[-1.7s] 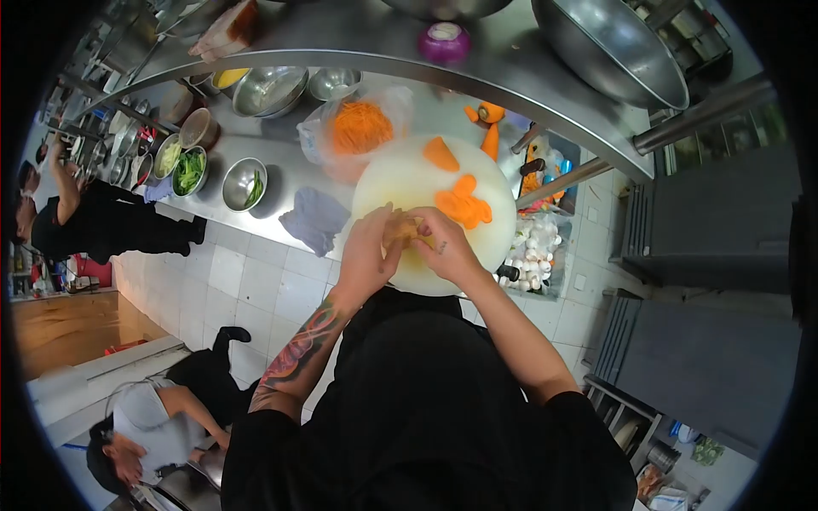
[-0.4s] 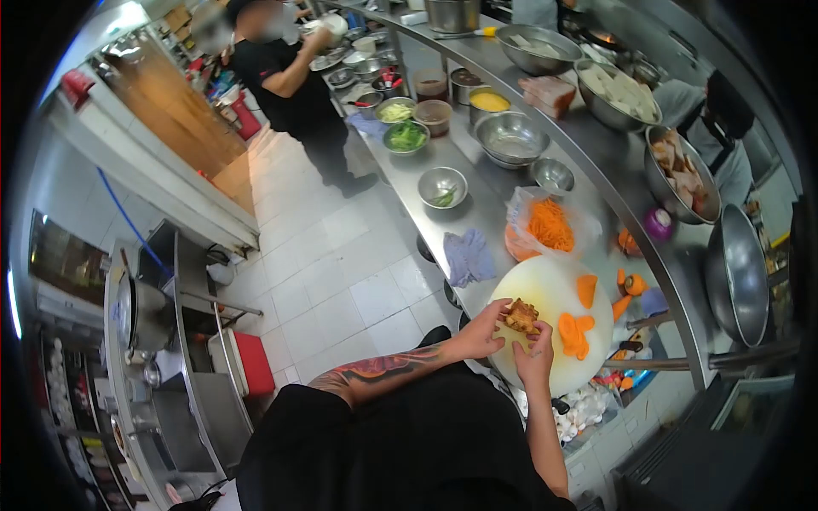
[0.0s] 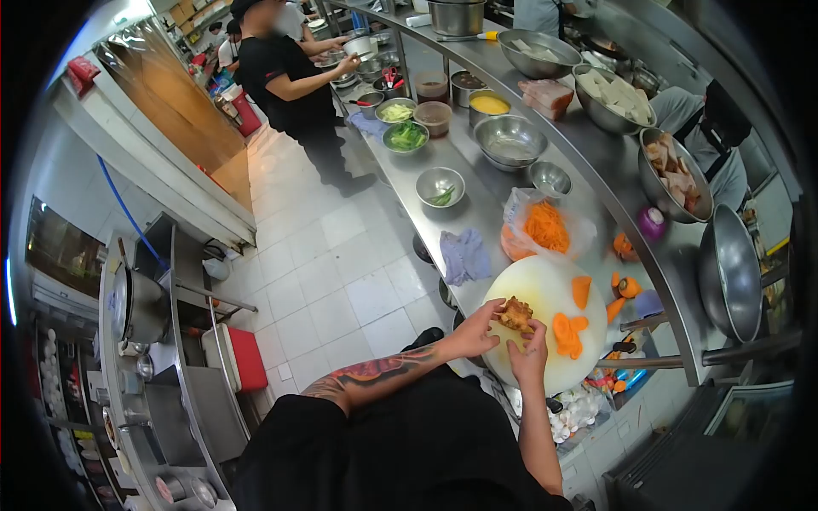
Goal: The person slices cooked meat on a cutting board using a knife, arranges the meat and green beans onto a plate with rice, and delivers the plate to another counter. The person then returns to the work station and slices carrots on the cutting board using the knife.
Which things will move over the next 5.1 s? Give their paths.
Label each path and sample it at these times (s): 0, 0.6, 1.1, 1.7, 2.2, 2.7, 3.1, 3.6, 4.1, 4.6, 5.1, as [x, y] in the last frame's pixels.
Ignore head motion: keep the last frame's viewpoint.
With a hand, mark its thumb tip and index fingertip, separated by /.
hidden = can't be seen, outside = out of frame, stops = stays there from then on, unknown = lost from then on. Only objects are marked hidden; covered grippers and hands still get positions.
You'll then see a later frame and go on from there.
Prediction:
small steel bowl: [440, 188] [440, 188] [440, 188] [440, 188] [440, 188] [440, 188] [440, 188] [440, 188] [450, 189] [469, 192] [469, 192]
bunch of green beans: [442, 197] [442, 197] [442, 197] [442, 197] [442, 197] [442, 197] [442, 197] [442, 197] [450, 200] [473, 201] [473, 201]
left hand: [496, 336]/[504, 297] [473, 325]/[492, 294] [427, 232]/[426, 217] [426, 196]/[417, 191] [426, 235]/[425, 206] [422, 232]/[426, 207] [424, 232]/[428, 207] [424, 228]/[427, 208] [439, 192]/[431, 189] [428, 233]/[430, 210] [427, 233]/[429, 212]
right hand: [511, 340]/[530, 319] [506, 343]/[535, 321] [503, 346]/[544, 329] [505, 351]/[543, 328] [503, 356]/[545, 332] [504, 358]/[539, 334] [508, 354]/[545, 335] [506, 354]/[542, 333] [508, 351]/[539, 333] stops

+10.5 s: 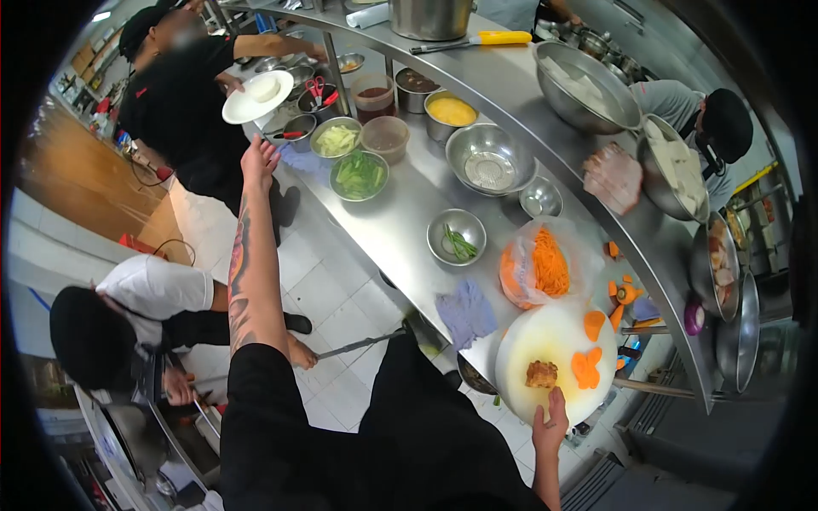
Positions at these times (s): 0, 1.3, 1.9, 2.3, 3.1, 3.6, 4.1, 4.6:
browned cooked meat piece: [542, 374] [542, 374] [542, 374] [542, 374] [529, 364] [418, 283] [424, 275] [423, 274]
white plate with rice: [258, 97] [388, 287] [422, 258] [431, 258] stops
left hand: [255, 130]/[258, 135] [360, 305]/[358, 292] [403, 280]/[400, 275] [425, 306]/[438, 313] [513, 371]/[524, 353] [411, 285]/[417, 264] [409, 279]/[413, 253] [393, 266]/[395, 245]
right hand: [540, 406]/[559, 385] [550, 402]/[567, 387] [549, 404]/[566, 390] [546, 404]/[564, 389] [528, 374]/[541, 360] [422, 294]/[430, 275] [452, 281]/[460, 263] [500, 231]/[501, 230]

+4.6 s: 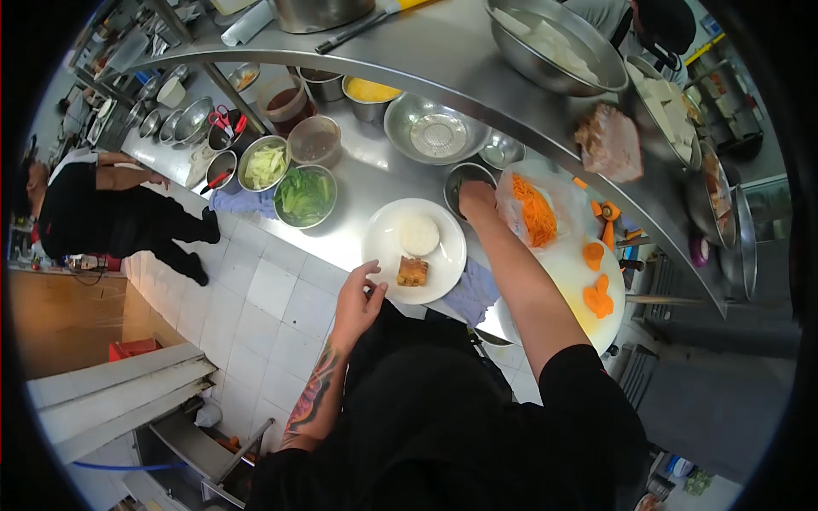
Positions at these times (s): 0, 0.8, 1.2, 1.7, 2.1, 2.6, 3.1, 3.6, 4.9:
bunch of green beans: [463, 197] [463, 197] [463, 197] [463, 197] hidden hidden hidden [464, 195] [419, 236]
left hand: [383, 283]/[375, 260] [326, 268]/[326, 256] [335, 282]/[334, 270] [330, 286]/[329, 274] [323, 276]/[323, 265] [322, 282]/[321, 271] [325, 283]/[324, 272] [326, 286]/[326, 276] [376, 272]/[377, 260]
right hand: [470, 194]/[470, 191] [430, 232]/[434, 232] [470, 201]/[475, 196] [426, 227]/[435, 226] [465, 193]/[472, 188] [468, 200]/[475, 191] [460, 198]/[468, 192] [459, 197]/[467, 191] [480, 260]/[485, 262]

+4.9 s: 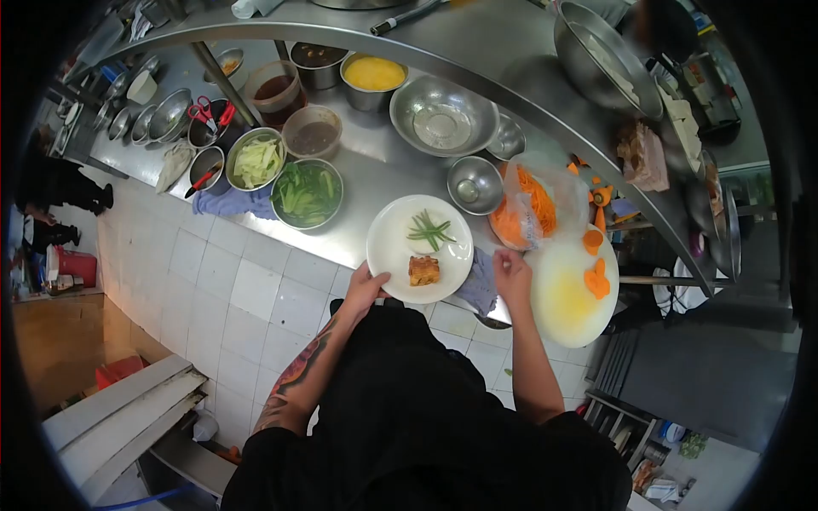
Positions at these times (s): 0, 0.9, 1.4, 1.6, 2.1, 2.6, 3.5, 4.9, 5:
browned cooked meat piece: [423, 270] [336, 319] [260, 324] [207, 314] [108, 283] [74, 277] [40, 248] hidden hidden
white plate with rice: [419, 249] [324, 298] [245, 310] [196, 302] [103, 275] [71, 277] [39, 249] hidden hidden
small steel bowl: [476, 185] [516, 136] [527, 145] [561, 155] [252, 167] [86, 135] [70, 148] hidden hidden
bunch of green beans: [427, 231] [318, 280] [250, 295] [211, 288] [121, 268] [88, 282] [54, 256] [29, 209] [28, 213]
bunch of green beans: [438, 233] [328, 285] [262, 296] [223, 288] [130, 268] [94, 282] [58, 254] [31, 208] [30, 211]
bunch of green beans: [429, 230] [321, 280] [248, 292] [206, 286] [116, 265] [82, 279] [49, 253] hidden hidden
left hand: [387, 270]/[386, 256] [308, 338]/[302, 326] [256, 350]/[251, 339] [215, 340]/[212, 331] [127, 311]/[127, 304] [94, 307]/[96, 307] [55, 268]/[57, 270] [31, 214]/[32, 217] [30, 217]/[31, 219]
right hand: [493, 252]/[496, 253] [540, 136]/[545, 143] [545, 148]/[552, 148] [571, 168]/[584, 176] [288, 162]/[291, 147] [94, 128]/[97, 127] [69, 189]/[72, 189] [42, 183]/[44, 182] [45, 181]/[46, 180]

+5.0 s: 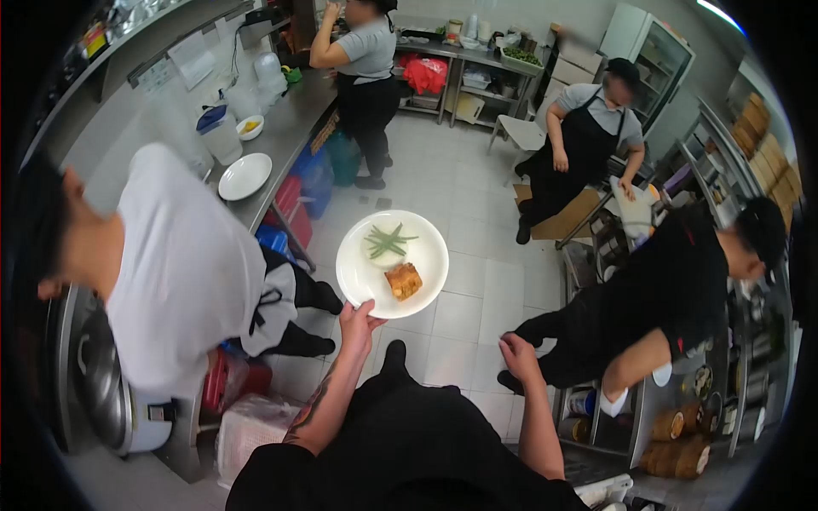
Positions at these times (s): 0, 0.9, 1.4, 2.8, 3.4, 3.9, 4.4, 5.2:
browned cooked meat piece: [404, 281] [313, 111] [294, 105] [308, 98] hidden hidden hidden hidden
white plate with rice: [392, 263] [304, 112] [287, 108] [299, 101] hidden hidden hidden hidden
bunch of green beans: [385, 243] [291, 146] [276, 143] hidden hidden hidden hidden hidden
bunch of green beans: [392, 247] [297, 146] [281, 141] hidden hidden hidden hidden hidden
bunch of green beans: [389, 240] [292, 145] [277, 141] hidden hidden hidden hidden hidden
left hand: [371, 299]/[366, 290] [301, 168]/[296, 171] [294, 154]/[288, 160] [452, 328]/[454, 338] [443, 340]/[447, 343] [445, 423]/[451, 421] outside outside
right hand: [500, 343]/[502, 339] [436, 142]/[436, 143] [442, 151]/[442, 155] [235, 252]/[237, 263] [244, 274]/[251, 283] [275, 285]/[284, 289] [282, 403]/[290, 399] outside

